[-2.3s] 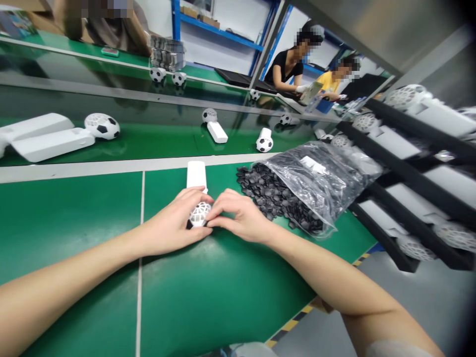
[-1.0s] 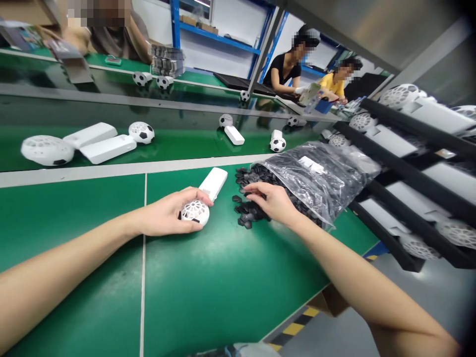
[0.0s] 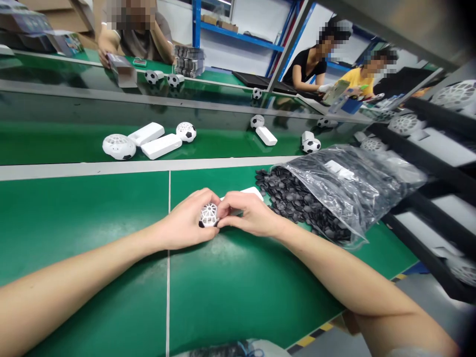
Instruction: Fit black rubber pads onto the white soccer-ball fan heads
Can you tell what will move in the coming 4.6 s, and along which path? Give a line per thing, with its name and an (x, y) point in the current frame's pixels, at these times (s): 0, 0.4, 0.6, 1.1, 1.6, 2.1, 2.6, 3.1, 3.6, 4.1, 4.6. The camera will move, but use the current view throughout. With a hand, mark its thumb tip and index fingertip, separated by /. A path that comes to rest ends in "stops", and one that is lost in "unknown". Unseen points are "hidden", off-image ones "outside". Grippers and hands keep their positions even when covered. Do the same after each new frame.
white soccer-ball fan: (221, 208) (212, 203) (119, 113) (157, 131) stops
white soccer-ball fan: (132, 141) (132, 141) (142, 141) (159, 141) (177, 200) (209, 207) (205, 207) (212, 207) stops
black rubber pad: hidden hidden hidden hidden hidden hidden (264, 199) (245, 208) (219, 221) (215, 218) (211, 218)
left hand: (217, 226)/(220, 212) (195, 220)/(201, 197) (131, 152)/(119, 131) (150, 143)/(146, 128) (176, 223)/(186, 192) (222, 225)/(209, 205) (212, 217)/(213, 187) (215, 221)/(221, 185) (216, 223)/(221, 188) (220, 223)/(220, 192) (224, 219)/(220, 197)
right hand: (217, 224)/(221, 220) (244, 202)/(246, 194) (274, 202)/(273, 195) (274, 206)/(266, 205) (273, 198)/(267, 199) (262, 213)/(254, 204) (267, 199)/(260, 194) (244, 216)/(228, 213) (225, 219)/(218, 220) (219, 217)/(220, 202) (219, 219)/(220, 194)

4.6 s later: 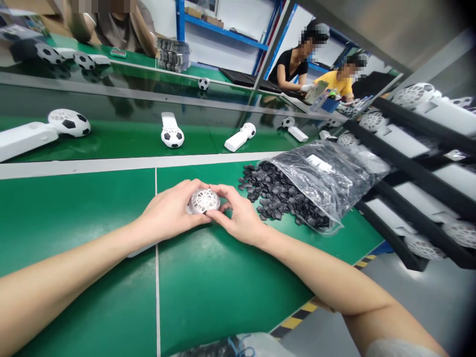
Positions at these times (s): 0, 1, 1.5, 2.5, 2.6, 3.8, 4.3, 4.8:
white soccer-ball fan: (199, 203) (193, 203) (191, 201) (196, 195) (198, 195) (209, 194) (205, 193) (199, 191)
black rubber pad: (200, 213) (193, 213) (190, 213) hidden hidden hidden hidden hidden
left hand: (213, 214)/(210, 193) (186, 210)/(212, 190) (215, 224)/(209, 195) (206, 229)/(214, 195) (202, 225)/(214, 192) (209, 224)/(216, 205) (193, 216)/(209, 194) (193, 209)/(202, 187)
right hand: (208, 214)/(209, 190) (242, 214)/(235, 214) (214, 214)/(209, 213) (233, 195)/(233, 193) (234, 195)/(236, 196) (245, 198)/(239, 196) (238, 196)/(232, 194) (217, 202)/(216, 205)

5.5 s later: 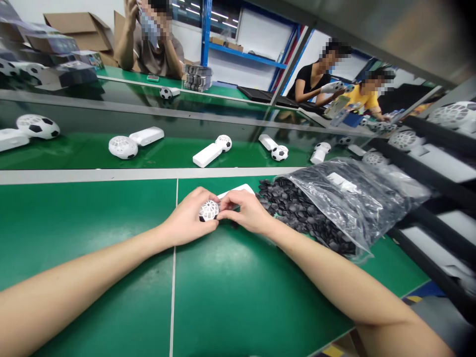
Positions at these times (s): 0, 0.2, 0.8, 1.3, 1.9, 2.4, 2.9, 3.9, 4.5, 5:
white soccer-ball fan: (219, 205) (208, 175) (288, 153) stops
white soccer-ball fan: (134, 143) (134, 143) (158, 144) (204, 221) (227, 226) (230, 225) (214, 221) (211, 213) (215, 210) (221, 209)
black rubber pad: (236, 226) (236, 226) (235, 229) (245, 235) (238, 234) (232, 233) (215, 231) (208, 222) hidden hidden
left hand: (217, 223)/(221, 208) (203, 189)/(201, 174) (164, 152)/(155, 142) (204, 248)/(208, 220) (237, 241)/(231, 204) (234, 237)/(232, 211) (207, 225)/(228, 206) (220, 237)/(225, 199) (228, 238)/(229, 205) (216, 235)/(233, 212)
right hand: (215, 218)/(222, 214) (236, 210)/(238, 205) (235, 233)/(231, 230) (244, 234)/(244, 236) (235, 235)/(232, 237) (236, 228)/(234, 211) (256, 215)/(254, 216) (232, 227)/(224, 231) (247, 199)/(246, 196) (245, 209)/(242, 206)

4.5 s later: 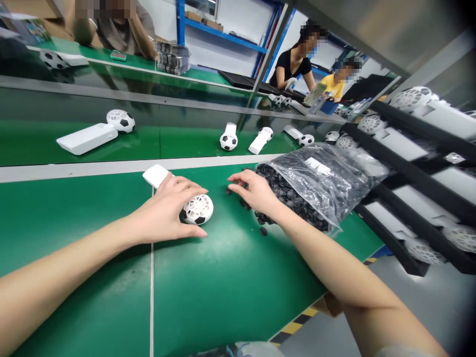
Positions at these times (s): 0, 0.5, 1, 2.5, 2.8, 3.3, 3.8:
white soccer-ball fan: (187, 200) (195, 199) (198, 195) (198, 194) (197, 192) (193, 200) (190, 200)
left hand: (208, 227)/(209, 194) (196, 226)/(213, 201) (205, 225)/(214, 202) (206, 224)/(210, 202) (203, 221)/(201, 195) (178, 221)/(200, 195) (190, 221)/(198, 198)
right hand: (228, 187)/(227, 184) (226, 197)/(224, 194) (204, 219)/(209, 219) (230, 183)/(229, 181) (242, 185)/(236, 187) (207, 208)/(203, 210) (191, 214)/(190, 214)

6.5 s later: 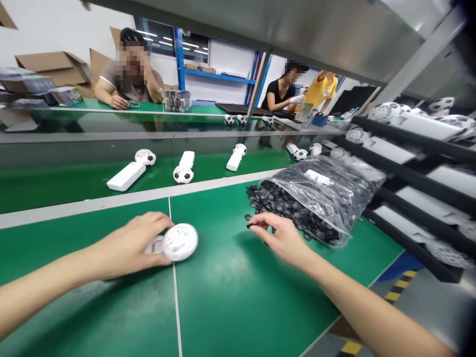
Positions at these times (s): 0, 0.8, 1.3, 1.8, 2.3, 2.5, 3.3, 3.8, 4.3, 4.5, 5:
white soccer-ball fan: (173, 243) (209, 232) (210, 238) (201, 236) (203, 229) (205, 229) (200, 225) (210, 225) (211, 223) (212, 223) (178, 201)
black rubber pad: (249, 225) (220, 243) (219, 247) (209, 247) (206, 243) (207, 243) hidden hidden hidden hidden hidden
black rubber pad: hidden hidden hidden hidden hidden hidden hidden (241, 229) (221, 250) (220, 246) (188, 218)
left hand: (184, 254)/(188, 226) (224, 247)/(222, 216) (218, 246)/(220, 217) (199, 235)/(224, 220) (227, 253)/(221, 218) (230, 248)/(222, 221) (226, 258)/(223, 223) (215, 255)/(227, 227) (227, 257)/(228, 231) (224, 250)/(227, 232) (192, 223)/(192, 206)
right hand: (252, 227)/(250, 227) (223, 242)/(224, 234) (233, 224)/(230, 215) (246, 221)/(246, 222) (227, 244)/(223, 246) (227, 242)/(224, 234) (257, 217)/(253, 217) (245, 230)/(246, 231) (226, 246)/(223, 250) (221, 247)/(224, 238) (222, 227)/(217, 225)

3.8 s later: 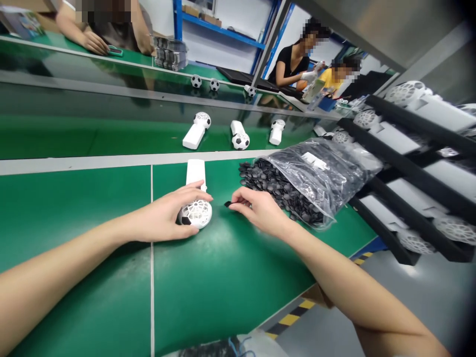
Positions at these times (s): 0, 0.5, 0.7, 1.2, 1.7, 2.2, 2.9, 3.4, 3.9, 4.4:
white soccer-ball fan: (196, 199) (199, 197) (202, 197) (166, 172) (198, 191) (201, 199) (216, 194) (166, 136) (180, 141) (180, 141)
black rubber pad: (228, 204) (203, 223) (202, 219) (170, 188) hidden hidden hidden hidden hidden hidden
left hand: (196, 228)/(212, 201) (209, 230)/(212, 205) (206, 224)/(212, 207) (174, 194)/(176, 176) (192, 223)/(194, 195) (185, 224)/(197, 205) (190, 217)/(193, 199) (128, 139)/(125, 132) unknown
right hand: (232, 206)/(232, 207) (208, 220)/(205, 224) (203, 220)/(207, 212) (207, 201)/(202, 199) (210, 206)/(209, 209) (197, 210)/(193, 215) (199, 203)/(203, 206) unknown

